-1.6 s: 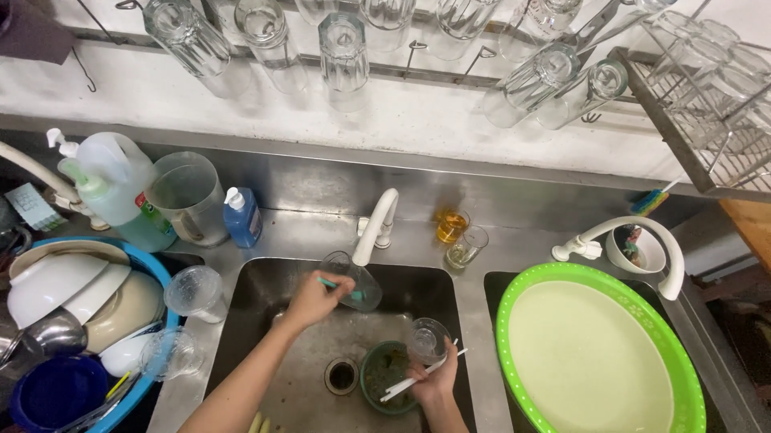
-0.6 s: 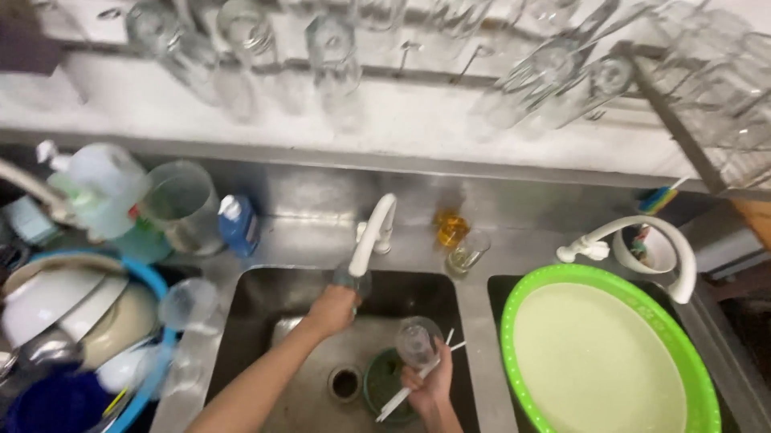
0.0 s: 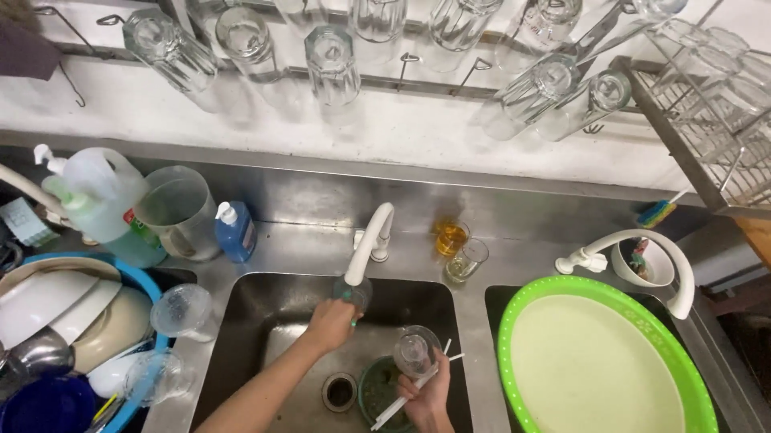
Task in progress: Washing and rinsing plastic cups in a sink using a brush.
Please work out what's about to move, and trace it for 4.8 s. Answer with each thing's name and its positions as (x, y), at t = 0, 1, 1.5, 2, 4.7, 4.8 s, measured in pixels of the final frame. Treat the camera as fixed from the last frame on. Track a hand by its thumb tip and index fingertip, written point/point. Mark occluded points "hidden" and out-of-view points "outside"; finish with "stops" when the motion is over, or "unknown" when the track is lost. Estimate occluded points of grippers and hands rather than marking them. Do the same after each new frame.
large clear plastic cup: (352, 296) (359, 312) (348, 298) (357, 298) (365, 329) (362, 345)
teal long-handled brush: (351, 307) (344, 321) (333, 306) (337, 298) (385, 300) (385, 324)
bunch of white straws: (416, 387) (418, 391) (421, 393) (424, 389) (375, 345) (372, 364)
left hand: (348, 321)/(352, 323) (324, 306)/(329, 309) (310, 294)/(318, 299) (340, 287)/(341, 283) (334, 339)/(352, 291) (345, 368)/(364, 308)
right hand: (431, 348)/(415, 354) (436, 355)/(419, 361) (437, 357)/(422, 360) (421, 356)/(424, 362) (393, 366)/(375, 346) (393, 376)/(370, 362)

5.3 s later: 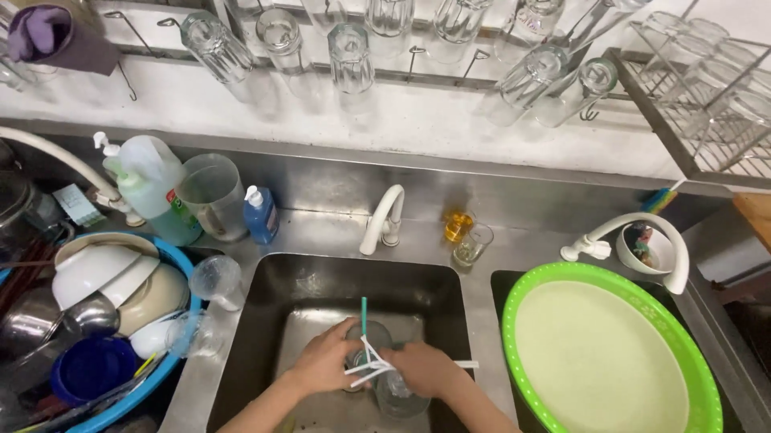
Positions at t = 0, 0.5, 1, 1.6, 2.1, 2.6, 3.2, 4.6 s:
large clear plastic cup: (365, 346) (358, 352) (345, 331) (345, 314) (344, 305) (353, 299) (339, 292) (386, 320)
teal long-handled brush: (364, 319) (336, 337) (320, 333) (314, 326) (318, 318) (350, 314) (329, 303) (368, 318)
small clear plastic cup: (401, 391) (398, 392) (420, 347) (446, 309) (451, 326) (447, 340) (442, 344) (469, 330)
bunch of white straws: (383, 366) (379, 368) (411, 323) (443, 329) (463, 327) (465, 327) (463, 327) (490, 302)
left hand: (370, 388)/(369, 355) (371, 385)/(355, 372) (355, 361)/(344, 353) (342, 338)/(332, 321) (341, 325)/(330, 314) (334, 310)/(340, 309) (324, 303)/(331, 303) (395, 353)/(387, 341)
right hand: (403, 370)/(383, 362) (405, 371)/(385, 365) (433, 344)/(386, 301) (467, 314)/(432, 296) (475, 332)/(450, 302) (469, 340)/(449, 312) (463, 341)/(451, 317) (489, 319)/(474, 297)

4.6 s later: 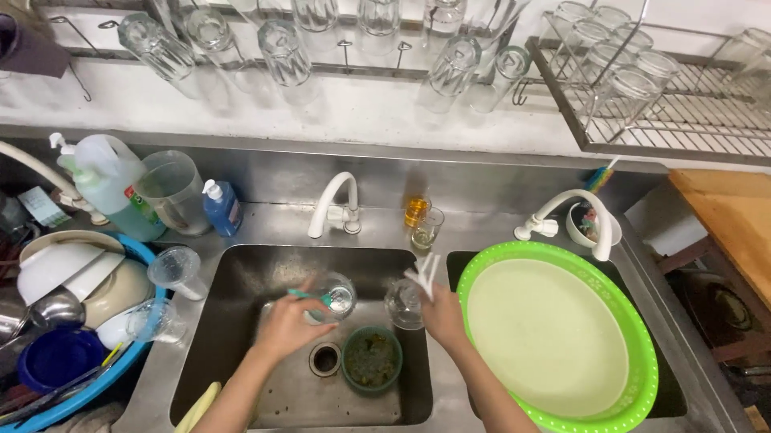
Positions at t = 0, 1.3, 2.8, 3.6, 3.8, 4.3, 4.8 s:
large clear plastic cup: (328, 297) (458, 332) (420, 332) (409, 320) (399, 315) (399, 311) (407, 320)
teal long-handled brush: (311, 296) (432, 320) (398, 301) (381, 290) (373, 281) (392, 263) (414, 276)
small clear plastic cup: (406, 303) (463, 331) (422, 326) (409, 311) (401, 310) (402, 302) (414, 304)
bunch of white straws: (425, 277) (565, 304) (408, 297) (392, 281) (386, 275) (401, 271) (422, 280)
left hand: (336, 326)/(329, 316) (450, 369)/(438, 354) (416, 363)/(420, 337) (399, 346)/(399, 337) (383, 353)/(372, 338) (347, 360)/(358, 292) (176, 336)/(174, 317)
right hand: (424, 292)/(412, 272) (559, 285)/(536, 302) (435, 376)/(436, 295) (389, 359)/(425, 283) (379, 352)/(433, 278) (374, 345)/(437, 277) (386, 342)/(447, 283)

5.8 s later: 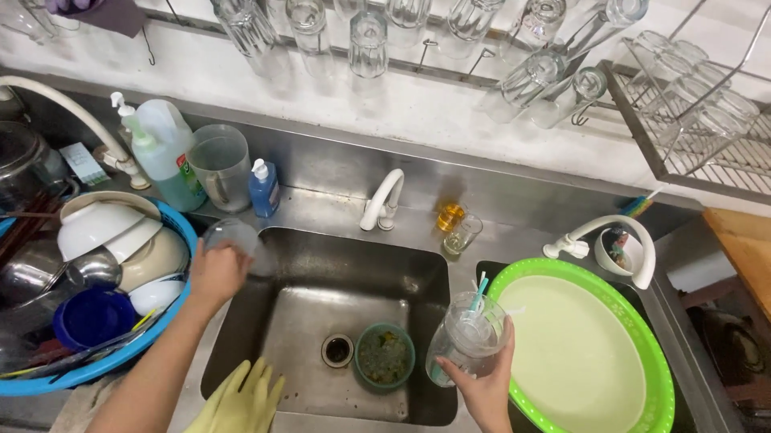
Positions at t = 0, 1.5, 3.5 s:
large clear plastic cup: (464, 344) (495, 336) outside
teal long-handled brush: (477, 297) (510, 294) outside
small clear plastic cup: (473, 327) (502, 324) outside
bunch of white straws: (485, 302) (516, 298) outside
clear ribbed disposable cup: (231, 245) (317, 240) (327, 321)
translucent disposable cup: (237, 244) (319, 236) (329, 323)
left hand: (251, 256)/(241, 260) (306, 230)/(308, 230) (330, 284)/(317, 296)
right hand: (440, 361)/(506, 316) (465, 352)/(533, 315) outside

